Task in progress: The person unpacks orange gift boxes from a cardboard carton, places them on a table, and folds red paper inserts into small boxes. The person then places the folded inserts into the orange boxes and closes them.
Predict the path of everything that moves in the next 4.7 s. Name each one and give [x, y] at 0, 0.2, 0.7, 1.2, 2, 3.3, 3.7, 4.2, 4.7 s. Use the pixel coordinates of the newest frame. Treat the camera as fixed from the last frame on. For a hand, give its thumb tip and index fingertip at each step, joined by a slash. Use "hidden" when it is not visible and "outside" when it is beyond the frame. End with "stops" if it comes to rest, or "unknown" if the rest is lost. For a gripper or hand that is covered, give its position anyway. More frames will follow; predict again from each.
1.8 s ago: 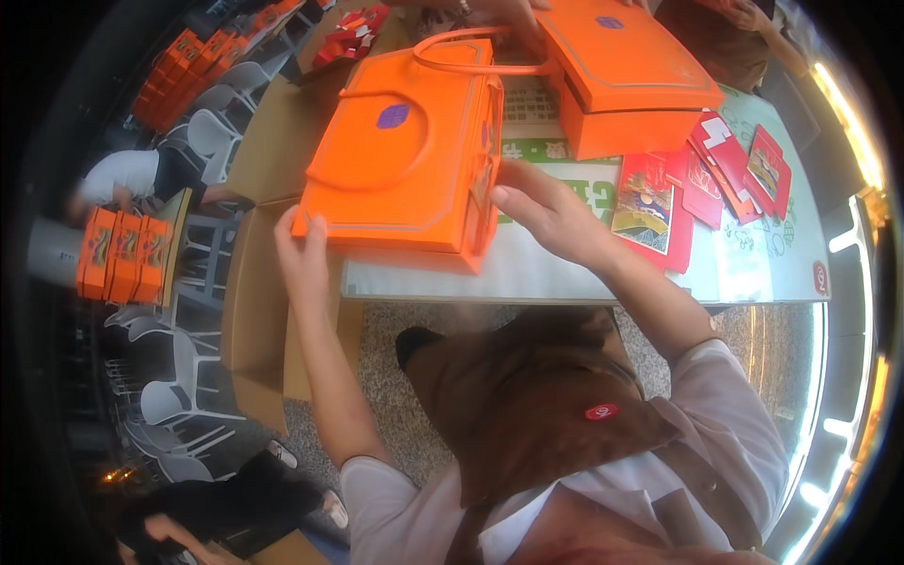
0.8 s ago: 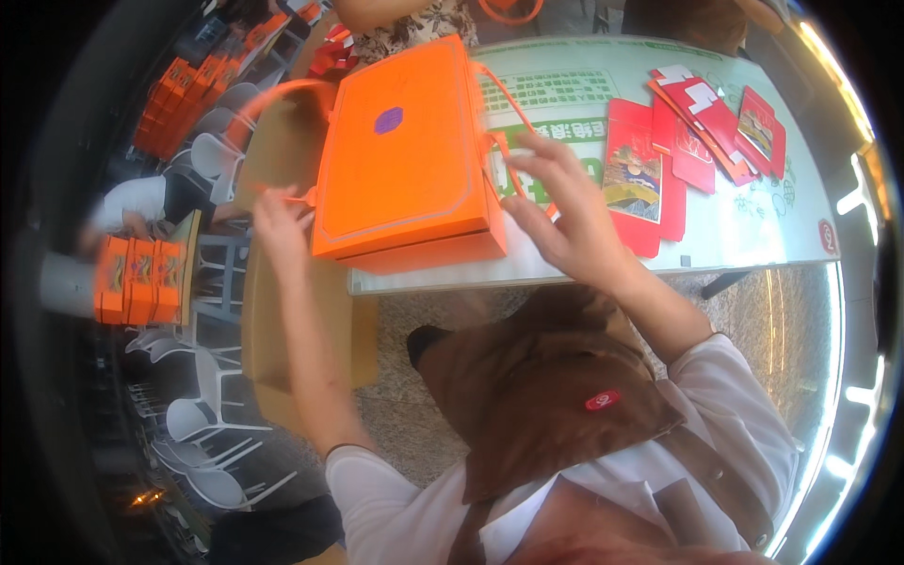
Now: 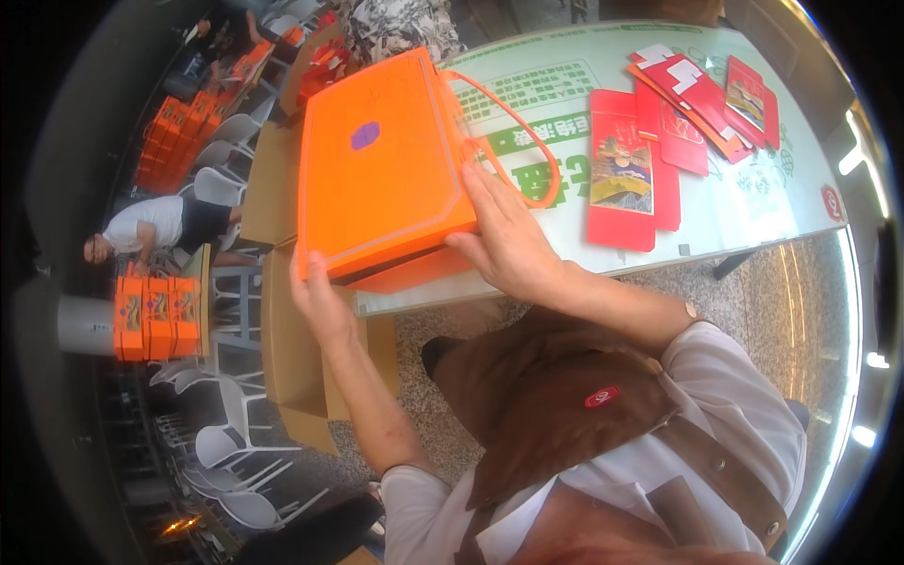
orange gift box lid with blue emblem: [379, 158] [358, 137] [612, 84] [594, 118] [583, 112] [821, 128] [609, 48] [460, 38] [387, 63]
stack of flat red paper inserts: hidden hidden [389, 162] [406, 174] [417, 145] [639, 87] [650, 133] stops
orange gift box base with blue lining and handles: hidden hidden hidden hidden [393, 213] [393, 213] [393, 213] [393, 213] [385, 254]
left hand: [311, 254]/[308, 236] [274, 256]/[269, 234] [443, 186]/[438, 158] [400, 166]/[393, 199] [404, 138]/[409, 147] [607, 62]/[580, 46] [541, 177]/[522, 148] [420, 279]/[405, 258] [316, 264]/[304, 260]
right hand: [456, 241]/[472, 170] [453, 234]/[469, 158] [710, 165]/[690, 150] [693, 186]/[672, 175] [686, 188]/[663, 174] [843, 273]/[837, 246] [729, 134]/[710, 119] [566, 21]/[556, 24] [386, 225]/[372, 198]

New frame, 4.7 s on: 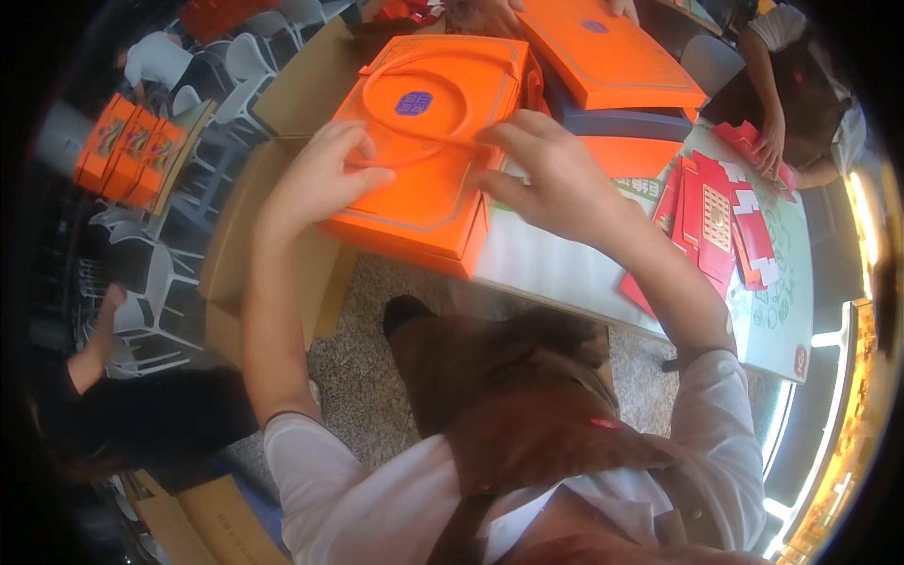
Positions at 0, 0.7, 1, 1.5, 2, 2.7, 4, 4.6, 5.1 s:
orange gift box base with blue lining and handles: [438, 198] [426, 207] [400, 248] [473, 198] stops
orange gift box lid with blue emblem: [417, 134] [450, 100] [411, 147] [433, 140] [443, 146] [426, 107] [678, 194] stops
stack of flat red paper inserts: hidden hidden hidden hidden hidden hidden [421, 175] [420, 180] [443, 170]
left hand: [376, 165]/[362, 155] [302, 130]/[310, 137] [307, 156]/[316, 164] [341, 169]/[334, 168] [328, 163]/[340, 159] [287, 157]/[298, 124] [441, 164]/[391, 169] [448, 146]/[404, 157] [437, 135]/[437, 128]
right hand: [494, 172]/[496, 139] [639, 147]/[615, 142] [562, 263]/[552, 254] [498, 197]/[513, 151] [536, 204]/[539, 165] [561, 199]/[569, 155] [712, 313]/[701, 276] [712, 308]/[700, 278] [716, 298]/[703, 276]

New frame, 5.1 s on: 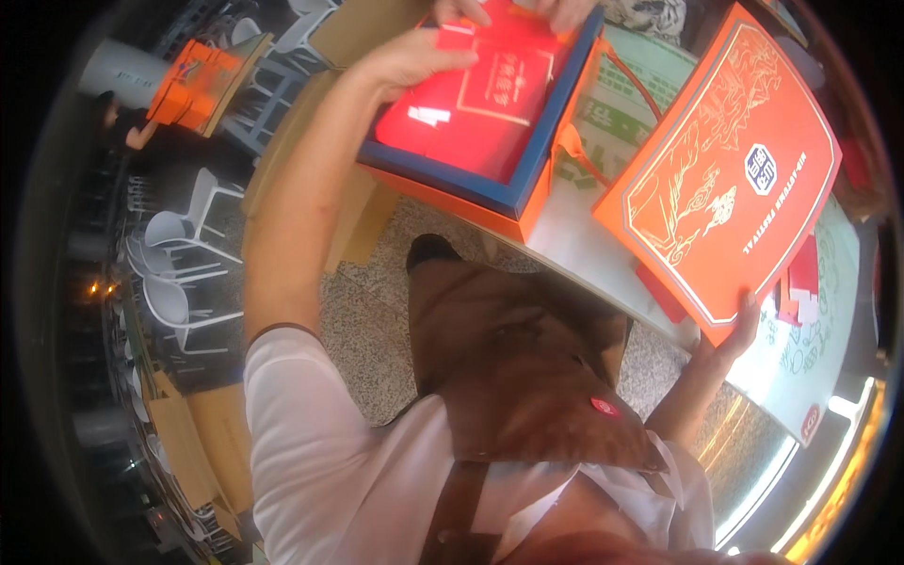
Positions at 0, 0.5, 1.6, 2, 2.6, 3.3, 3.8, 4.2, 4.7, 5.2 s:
orange gift box base with blue lining and handles: [483, 124] [483, 124] [483, 124] [460, 183] [534, 182] [534, 182] hidden hidden hidden hidden
orange gift box lid with blue emblem: [727, 169] [763, 201] [530, 91] [497, 81] [489, 69] [489, 69] hidden hidden hidden hidden
stack of flat red paper inserts: [480, 92] [640, 59] [701, 172] stops
left hand: [474, 57]/[480, 53] outside [390, 127]/[390, 97] [393, 166]/[383, 106] [373, 174]/[342, 121] [389, 212]/[379, 191] [391, 263]/[385, 252] [455, 300]/[433, 280] [429, 330]/[417, 319] [420, 398]/[420, 392]
right hand: [748, 292]/[741, 266] [766, 312]/[762, 279] [619, 165]/[603, 148] [569, 153]/[606, 117] [631, 258]/[639, 229] [676, 203]/[686, 181] [666, 221]/[665, 190] [511, 228]/[500, 184] [517, 234]/[503, 191] [533, 214]/[526, 167]

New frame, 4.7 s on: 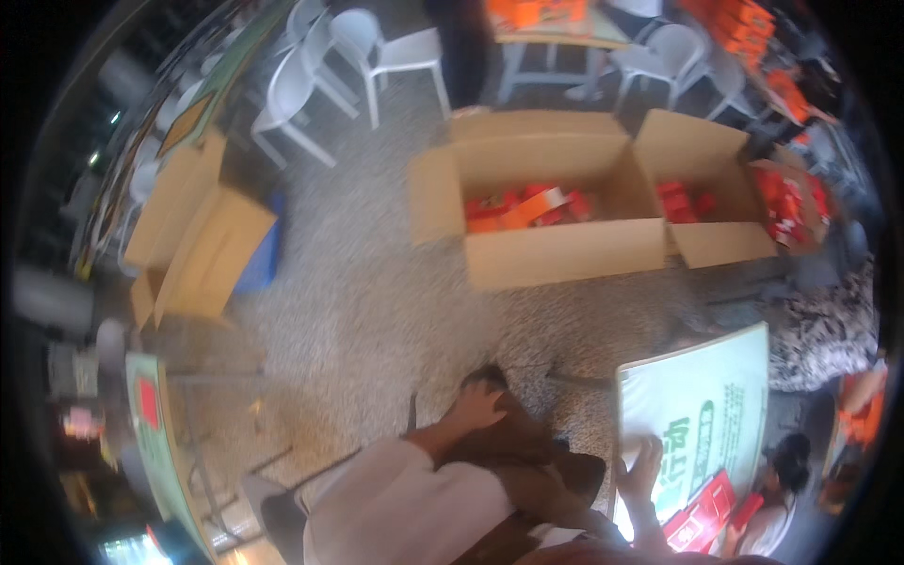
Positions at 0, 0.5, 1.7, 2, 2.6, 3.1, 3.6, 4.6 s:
orange gift box with handles: hidden hidden [197, 234] [197, 234] [197, 234] [197, 234] [204, 226] [155, 174]
left hand: [504, 414]/[501, 392] [423, 413]/[424, 406] [332, 365]/[332, 366] [216, 313]/[221, 315] [200, 286]/[201, 289] [231, 262]/[235, 271] [214, 236]/[214, 244] [151, 192]/[156, 171]
right hand: [623, 456]/[647, 432] [631, 436]/[661, 412] [439, 177]/[441, 182] [362, 215]/[365, 219] [215, 203]/[224, 201] [232, 240]/[250, 238] [224, 225]/[230, 233] [162, 193]/[178, 200]

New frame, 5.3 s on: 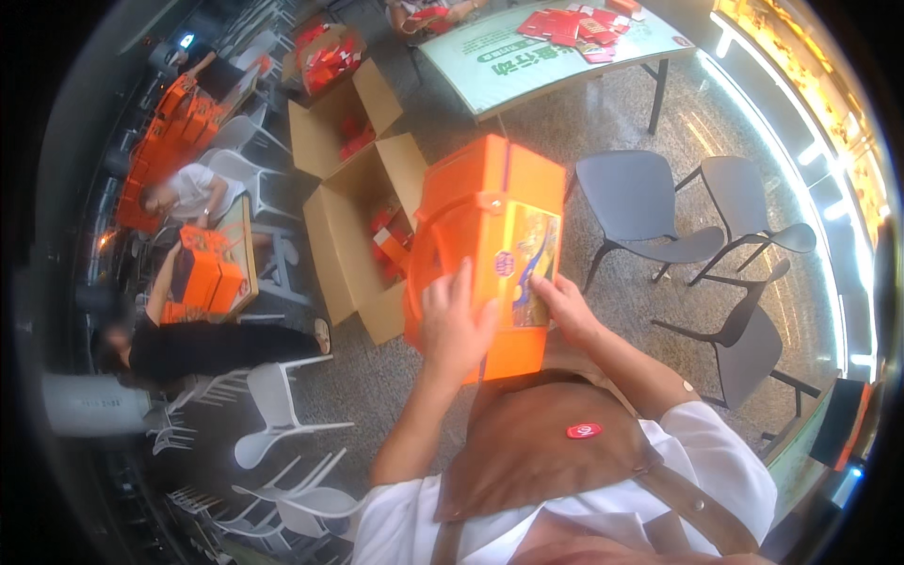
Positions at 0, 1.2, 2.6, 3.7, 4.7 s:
orange gift box with handles: [487, 257] [485, 36] hidden hidden hidden
left hand: [491, 305]/[466, 261] [544, 60]/[546, 44] outside outside [582, 520]/[586, 512]
right hand: [535, 278]/[526, 279] [553, 86]/[551, 87] [444, 287]/[449, 288] [462, 446]/[468, 441] [565, 504]/[563, 494]

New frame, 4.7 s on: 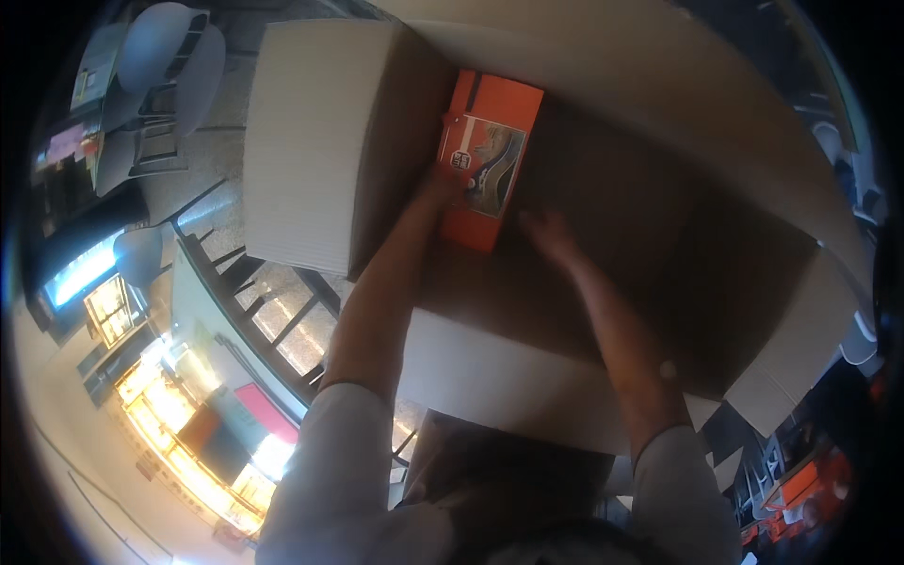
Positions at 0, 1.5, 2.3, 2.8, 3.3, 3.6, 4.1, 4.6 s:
orange gift box with handles: [484, 160] [570, 233] [761, 455] [790, 361] [823, 355] [848, 334] [807, 374] [781, 437]
left hand: [476, 179]/[476, 187] [492, 157]/[505, 140] [844, 413]/[831, 340] [841, 271]/[838, 290] [860, 279]/[848, 316] [875, 259]/[864, 305] [839, 304]/[837, 329] [814, 356]/[809, 371]
right hand: [535, 215]/[540, 215] [658, 359]/[651, 321] [708, 532]/[715, 491] [713, 428]/[715, 395] [736, 401]/[740, 380] [762, 380]/[758, 358] [722, 424]/[716, 403] [694, 452]/[692, 422]

